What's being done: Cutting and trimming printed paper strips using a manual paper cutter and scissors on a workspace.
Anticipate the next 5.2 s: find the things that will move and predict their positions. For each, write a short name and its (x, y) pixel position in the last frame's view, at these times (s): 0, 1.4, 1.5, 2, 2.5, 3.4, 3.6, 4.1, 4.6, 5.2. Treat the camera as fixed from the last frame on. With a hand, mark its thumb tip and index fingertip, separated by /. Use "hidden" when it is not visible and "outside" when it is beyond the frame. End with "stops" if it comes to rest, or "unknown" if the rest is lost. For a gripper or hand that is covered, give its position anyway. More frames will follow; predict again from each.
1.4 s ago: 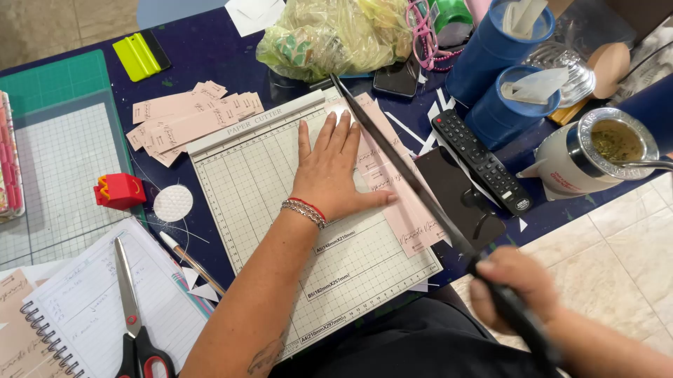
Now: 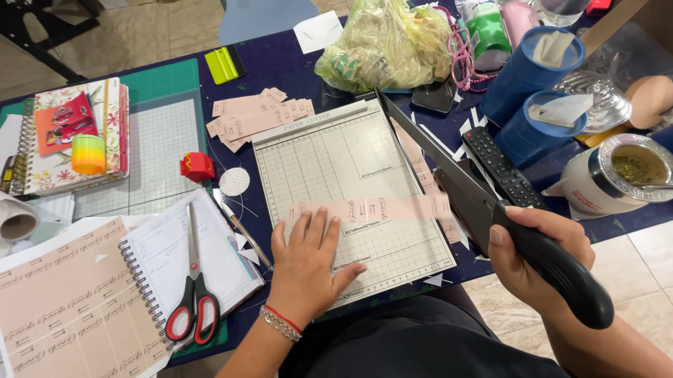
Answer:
black paper cutter blade arm: (478, 205) (445, 220) stops
pink printed paper strip: (368, 212) (404, 172) stops
left hand: (365, 265)/(336, 219) (438, 225)/(404, 177) (438, 225)/(403, 177) (439, 226)/(403, 177) (439, 225)/(403, 176) (439, 226)/(402, 176) (440, 226)/(402, 175) (441, 226)/(403, 176) (429, 220)/(404, 177) (429, 219)/(404, 175)
right hand: (498, 228)/(519, 212) (470, 272)/(484, 265) (470, 272)/(483, 264) (467, 272)/(481, 266) (468, 274)/(484, 267) (471, 274)/(485, 267) (471, 274)/(485, 268) (471, 274)/(485, 268) (466, 277)/(481, 270) (471, 271)/(483, 265)

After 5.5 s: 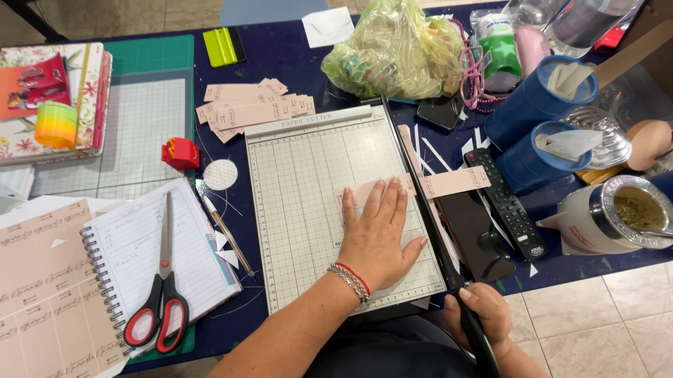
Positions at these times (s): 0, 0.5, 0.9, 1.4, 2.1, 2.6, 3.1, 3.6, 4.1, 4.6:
black paper cutter blade arm: (440, 244) (443, 247) (443, 247) (443, 247) (443, 247) (443, 247) (444, 250) (496, 235) (517, 164) (508, 204)
pink printed paper strip: (375, 193) (380, 195) (385, 193) (382, 189) (308, 186) stops
short pink printed label: (455, 182) (455, 182) (445, 180) (464, 186) (476, 278) (441, 268) (412, 254) (366, 245) (349, 223) (397, 202)
left hand: (426, 238)/(405, 190) (335, 195)/(316, 147) (388, 250)/(373, 200) (395, 253)/(374, 199) (406, 256)/(417, 229) (429, 258)/(432, 252) (398, 252)/(383, 193) (345, 243)/(321, 234) (390, 289)/(373, 236) (401, 221)/(398, 183)
right hand: (452, 301)/(468, 297) (478, 223)/(470, 202) (463, 181)/(452, 160) (458, 192)/(464, 161) (477, 286)/(487, 316) (496, 283)/(478, 277) (493, 354)/(473, 299) (557, 342)/(592, 266) (654, 234)/(659, 142) (581, 280)/(591, 241)

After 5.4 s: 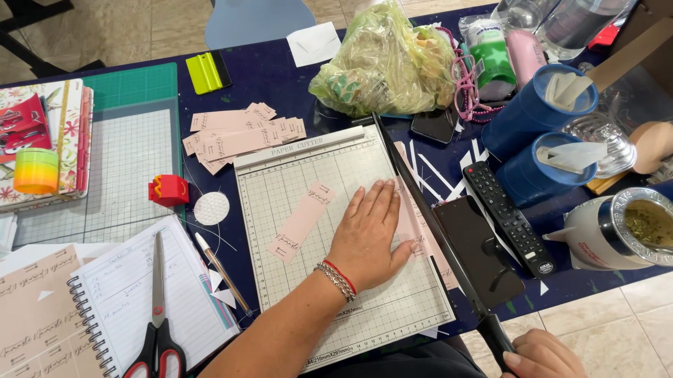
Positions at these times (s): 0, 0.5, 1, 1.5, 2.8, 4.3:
black paper cutter blade arm: (455, 268) (454, 270) (452, 271) (451, 273) (497, 290) (458, 285)
short pink printed label: (408, 220) (410, 223) (409, 222) (409, 223) (373, 224) (373, 220)
left hand: (415, 242)/(400, 193) (416, 242)/(399, 193) (422, 249)/(403, 193) (420, 248)/(402, 194) (428, 244)/(431, 212) (428, 265)/(395, 213)
right hand: (497, 370)/(504, 352) (497, 368)/(499, 357) (500, 375)/(506, 357) (495, 374)/(501, 358) (551, 319)/(558, 303) (504, 354)/(514, 341)

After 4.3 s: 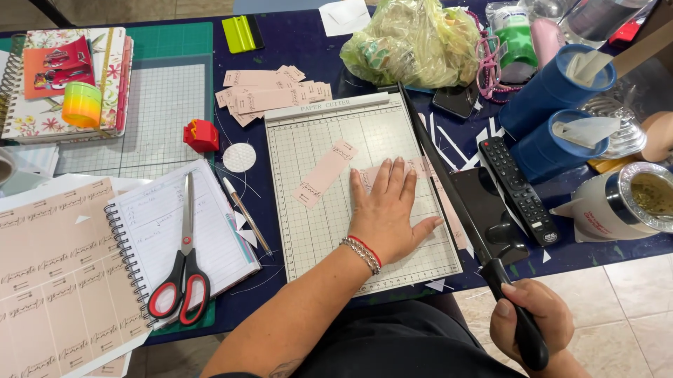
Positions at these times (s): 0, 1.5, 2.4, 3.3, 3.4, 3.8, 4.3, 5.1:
short pink printed label: (392, 174) (391, 170) (403, 268) (330, 151) (330, 152) (325, 146) (324, 156) (324, 145)
long pink printed paper strip: (448, 208) (448, 208) (448, 208) (426, 172) (426, 171) (453, 141) (484, 110) (389, 226)
left hand: (441, 217)/(413, 171) (441, 213)/(421, 170) (406, 300)/(415, 260) (333, 173)/(335, 161) (334, 173)/(334, 162) (339, 172)/(344, 160) (376, 205)/(380, 196) (313, 191)/(324, 161)
right hand: (505, 300)/(515, 289) (495, 307)/(505, 295) (472, 262)/(468, 223) (415, 157)/(424, 141) (414, 158)/(423, 145) (450, 131)/(454, 126) (482, 100)/(486, 92) (363, 217)/(385, 217)

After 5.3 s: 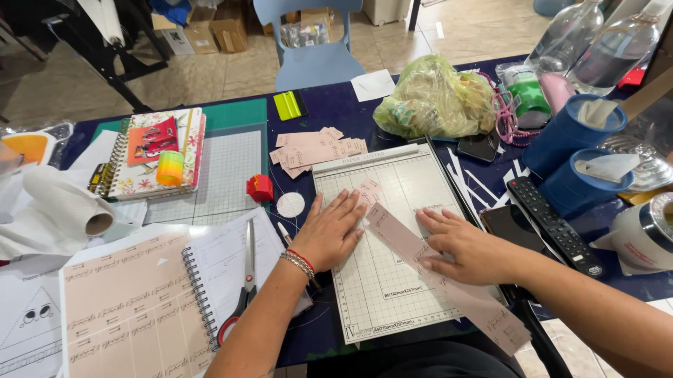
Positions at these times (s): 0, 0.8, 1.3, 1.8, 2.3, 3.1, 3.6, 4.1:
black paper cutter blade arm: (505, 286) (505, 286) (505, 286) (505, 286) (517, 272) (579, 201) (582, 212) (602, 229)
long pink printed paper strip: (444, 275) (535, 295) (473, 314) (369, 263) stops
long pink printed paper strip: hidden (621, 343) (617, 360) (557, 296) (440, 311) (433, 337) (433, 337) (423, 285)
left hand: (362, 234)/(366, 210) (467, 356)/(463, 318) (486, 308)/(487, 282) (457, 289)/(433, 238) (369, 280)/(381, 265) (464, 145)/(469, 143) (565, 353)/(572, 317) (461, 325)/(433, 272)
right hand: (424, 270)/(449, 265) (542, 286)/(524, 273) (500, 273)/(496, 249) (487, 252)/(478, 230) (561, 377)/(551, 323) outside (661, 231)/outside (660, 259)/outside

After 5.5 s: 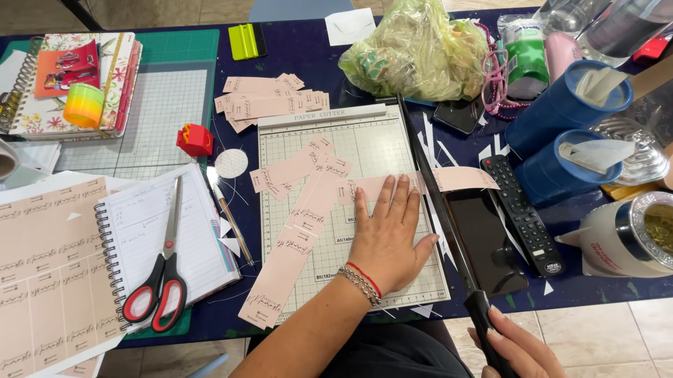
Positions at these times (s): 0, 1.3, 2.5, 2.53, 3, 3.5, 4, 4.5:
black paper cutter blade arm: (455, 247) (454, 244) (451, 244) (451, 244) (451, 246) (448, 247) (454, 250) (485, 246)
long pink printed paper strip: (417, 184) (412, 180) (412, 184) (412, 185) (412, 185) (411, 185) (382, 191) (367, 196)
left hand: (438, 235)/(416, 190) (434, 230)/(417, 185) (432, 229)/(416, 184) (432, 229)/(417, 184) (433, 229)/(417, 183) (432, 229)/(417, 183) (433, 230)/(417, 185) (410, 235)/(403, 225)
right hand: (489, 358)/(490, 334) (484, 360)/(487, 335) (488, 359)/(490, 329) (488, 359)/(490, 329) (486, 360)/(486, 332) (482, 359)/(481, 332) (481, 363)/(486, 335) (509, 335)/(560, 314)

